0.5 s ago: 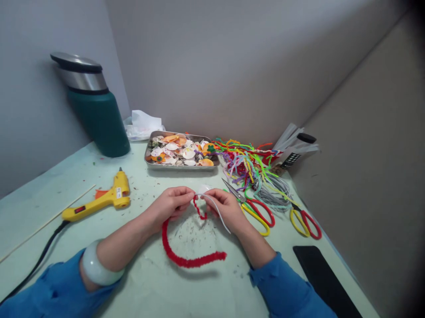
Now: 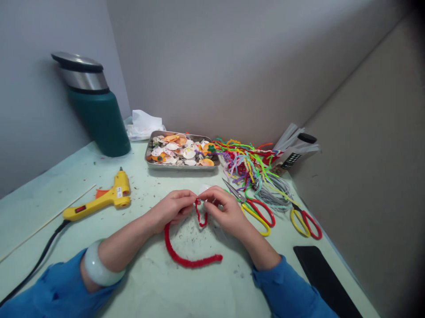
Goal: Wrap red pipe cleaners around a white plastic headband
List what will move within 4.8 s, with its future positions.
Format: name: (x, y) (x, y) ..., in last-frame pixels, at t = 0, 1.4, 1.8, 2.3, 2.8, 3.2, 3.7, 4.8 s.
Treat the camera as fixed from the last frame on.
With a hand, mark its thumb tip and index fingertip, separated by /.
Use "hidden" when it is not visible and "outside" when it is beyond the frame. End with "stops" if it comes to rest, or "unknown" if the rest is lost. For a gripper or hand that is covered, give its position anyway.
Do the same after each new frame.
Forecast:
white headband wrapped in red pipe cleaner: (167, 233) (167, 236) (166, 235) (165, 237) (167, 236) (166, 239) (166, 243) (168, 243)
left hand: (200, 197)/(192, 205) (201, 202)/(199, 203) (197, 201)/(196, 203) (194, 203)/(195, 206) (199, 203)/(198, 205) (200, 204)/(198, 208) (197, 207)/(196, 213) (198, 206)/(202, 203)
right hand: (206, 203)/(199, 199) (202, 201)/(202, 202) (202, 203)/(201, 204) (200, 206)/(199, 206) (203, 199)/(203, 204) stops

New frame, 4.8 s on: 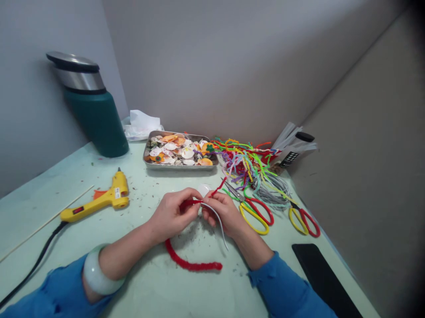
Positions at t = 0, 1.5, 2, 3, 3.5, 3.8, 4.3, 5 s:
white headband wrapped in red pipe cleaner: (168, 244) (165, 236) (167, 232) (164, 237) (163, 241) (164, 240) (165, 239) (167, 247)
left hand: (197, 206)/(201, 203) (197, 199)/(196, 204) (193, 194)/(192, 198) (198, 203)/(200, 207) (199, 207)/(199, 215) (198, 205)/(199, 212) (201, 203)/(200, 208) (203, 211)/(204, 214)
right hand: (203, 198)/(204, 206) (216, 185)/(209, 188) (199, 207)/(197, 200) (207, 196)/(206, 203) (205, 197)/(205, 203) (202, 200)/(201, 205) (206, 195)/(206, 199) (213, 151)/(212, 144)

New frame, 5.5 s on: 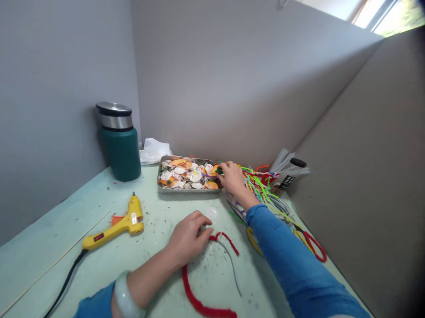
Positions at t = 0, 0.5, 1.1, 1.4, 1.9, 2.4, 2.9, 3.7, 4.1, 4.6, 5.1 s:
white headband wrapped in red pipe cleaner: (185, 270) (187, 256) stops
orange pipe cleaner ornament with green leaves: (217, 170) (216, 189) (205, 207) (206, 207) (206, 207) (206, 206) (211, 209) (208, 203) stops
left hand: (210, 227)/(212, 227) (204, 212)/(201, 211) (198, 201)/(199, 206) (187, 193)/(189, 193) (183, 187)/(179, 184) (204, 207)/(203, 208) (205, 211)/(204, 211) (207, 212)/(206, 213) (209, 215)/(209, 215) (208, 209)/(206, 209) (200, 205)/(200, 208)
right hand: (219, 176)/(219, 169) (215, 194)/(219, 188) (206, 215)/(207, 206) (207, 217)/(209, 208) (208, 216)/(209, 207) (208, 217)/(207, 210) (213, 215)/(212, 220) (210, 214)/(209, 213) (211, 214)/(209, 216) (213, 212)/(211, 214) (210, 215)/(209, 208)

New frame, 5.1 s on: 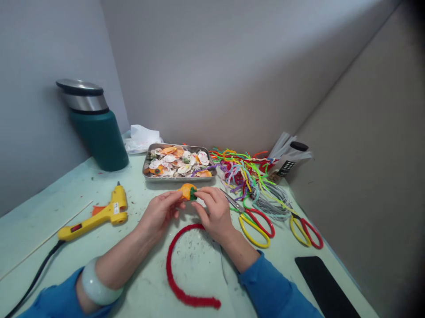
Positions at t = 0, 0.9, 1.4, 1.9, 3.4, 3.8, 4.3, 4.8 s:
orange pipe cleaner ornament with green leaves: (189, 192) (189, 199) (187, 198) (188, 199) (187, 199) (188, 201) (190, 194) (190, 195)
left hand: (185, 193)/(185, 196) (191, 196)/(188, 203) (189, 197)/(188, 202) (189, 198)/(189, 201) (181, 188)/(185, 184) (186, 202)/(181, 207) (189, 198)/(186, 200) (192, 200)/(187, 202)
right hand: (196, 204)/(195, 196) (196, 204)/(194, 208) (195, 205)/(194, 204) (194, 207)/(193, 205) (196, 207)/(191, 206) (197, 206)/(194, 209) (201, 200)/(197, 193) (198, 202)/(199, 204)

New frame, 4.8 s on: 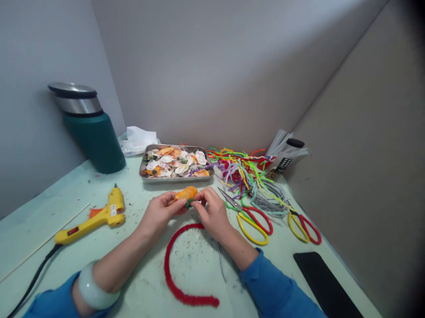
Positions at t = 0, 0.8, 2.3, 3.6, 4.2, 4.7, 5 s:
scissors with red and yellow handles: (301, 223) (301, 223) hidden (209, 221) stops
left hand: (188, 200)/(184, 202) (189, 199)/(186, 203) (180, 196)/(181, 195) (187, 200)/(184, 200) (188, 199)/(184, 200) stops

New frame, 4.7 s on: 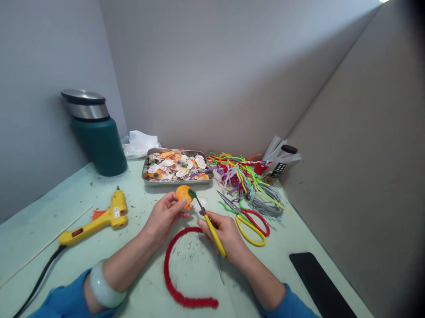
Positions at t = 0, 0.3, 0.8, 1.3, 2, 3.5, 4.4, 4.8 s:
right hand: (200, 222)/(199, 225) (201, 223)/(202, 217) (204, 223)/(207, 203) (211, 223)/(208, 203) (206, 221)/(210, 199) (200, 224)/(206, 203) (200, 223)/(200, 217) (201, 223)/(205, 211)

